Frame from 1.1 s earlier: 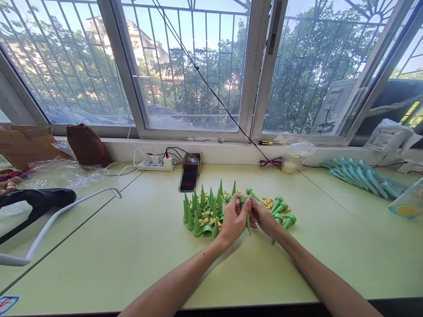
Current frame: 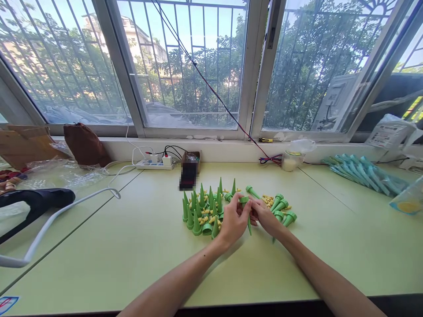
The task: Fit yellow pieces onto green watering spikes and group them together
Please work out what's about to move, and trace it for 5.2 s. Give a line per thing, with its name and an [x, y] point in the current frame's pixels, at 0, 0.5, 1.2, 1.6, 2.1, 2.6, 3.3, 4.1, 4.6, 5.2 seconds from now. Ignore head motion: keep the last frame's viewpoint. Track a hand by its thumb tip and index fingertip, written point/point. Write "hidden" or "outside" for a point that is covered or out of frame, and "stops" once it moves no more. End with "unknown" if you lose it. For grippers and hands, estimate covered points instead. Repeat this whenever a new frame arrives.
right hand: [246, 196]/[252, 212] [244, 201]/[250, 215] [245, 199]/[257, 214] [246, 197]/[253, 212] [246, 198]/[252, 213] [243, 200]/[250, 218] [244, 200]/[249, 216] [243, 201]/[250, 214] [242, 204]/[251, 219] [243, 204]/[251, 216]

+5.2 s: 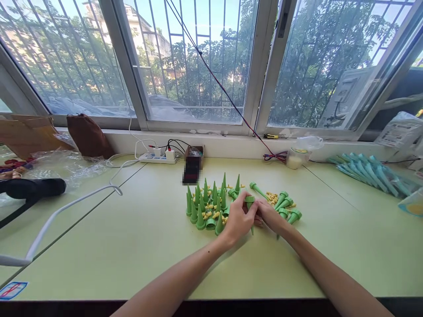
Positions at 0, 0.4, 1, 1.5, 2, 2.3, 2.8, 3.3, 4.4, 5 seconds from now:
left hand: [259, 202]/[255, 205] [259, 203]/[257, 207] [259, 202]/[256, 207] [259, 197]/[252, 200] [257, 194]/[251, 198] [257, 194]/[251, 198] [256, 196]/[250, 200] [254, 199]/[249, 205] [260, 198]/[255, 204] [253, 189]/[245, 199]
right hand: [247, 200]/[254, 212] [248, 200]/[259, 209] [248, 200]/[260, 209] [250, 194]/[257, 209] [250, 193]/[254, 210] [250, 193]/[254, 211] [248, 195]/[253, 212] [245, 200]/[255, 218] [252, 193]/[260, 212] [248, 199]/[252, 213]

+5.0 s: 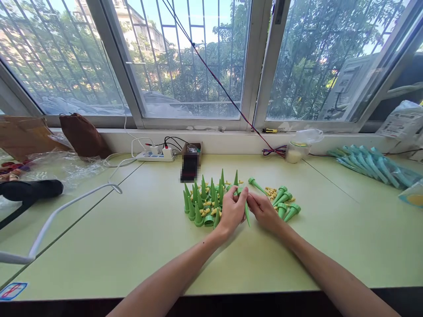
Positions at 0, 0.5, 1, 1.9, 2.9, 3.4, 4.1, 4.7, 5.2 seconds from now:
green watering spike: [245, 206] [244, 206] [245, 208] [251, 206] [247, 201] [250, 198] [252, 204] stops
small yellow valve piece: hidden hidden [249, 200] [252, 194] [250, 190] [250, 192] hidden hidden hidden
right hand: [246, 195]/[250, 208] [248, 192]/[251, 208] [249, 191]/[254, 205] [255, 189]/[257, 204] [253, 186]/[248, 195] [252, 186]/[250, 201] [255, 182]/[259, 203] [248, 189]/[254, 201] [247, 189]/[253, 201]

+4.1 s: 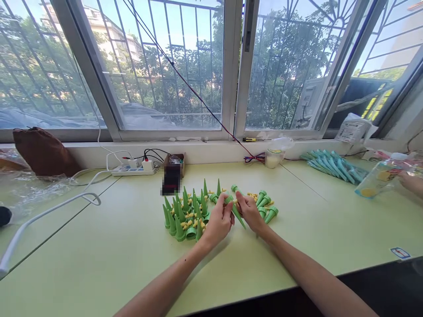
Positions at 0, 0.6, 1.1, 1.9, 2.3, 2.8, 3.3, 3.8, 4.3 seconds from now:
green watering spike: [236, 212] [232, 210] [233, 213] [234, 224] [233, 219] stops
left hand: [234, 201]/[232, 205] [232, 197]/[228, 202] [232, 199]/[227, 199] [236, 220]/[239, 213] [252, 233]/[258, 240] [254, 241]/[254, 251] [253, 241]/[253, 248] [239, 220]/[245, 215] [238, 227]/[242, 220]
right hand: [236, 191]/[242, 211] [230, 198]/[237, 210] [229, 198]/[236, 210] [241, 188]/[242, 202] [239, 192]/[240, 193] [239, 202]/[235, 199] [238, 202]/[237, 204] [239, 194]/[237, 195] [239, 195]/[236, 196]

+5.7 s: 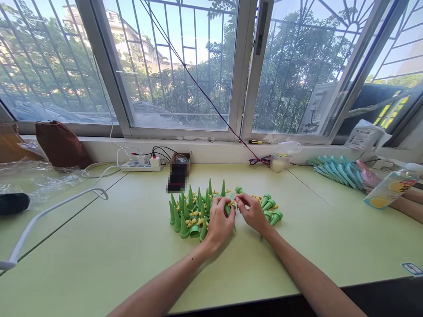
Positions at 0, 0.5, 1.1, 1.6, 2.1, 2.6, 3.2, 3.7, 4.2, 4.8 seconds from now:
right hand: [237, 199]/[234, 203] [238, 199]/[237, 205] [235, 202]/[233, 207] [232, 201]/[236, 211] [231, 202]/[235, 211] [230, 202]/[234, 211] [231, 202]/[240, 214] stops

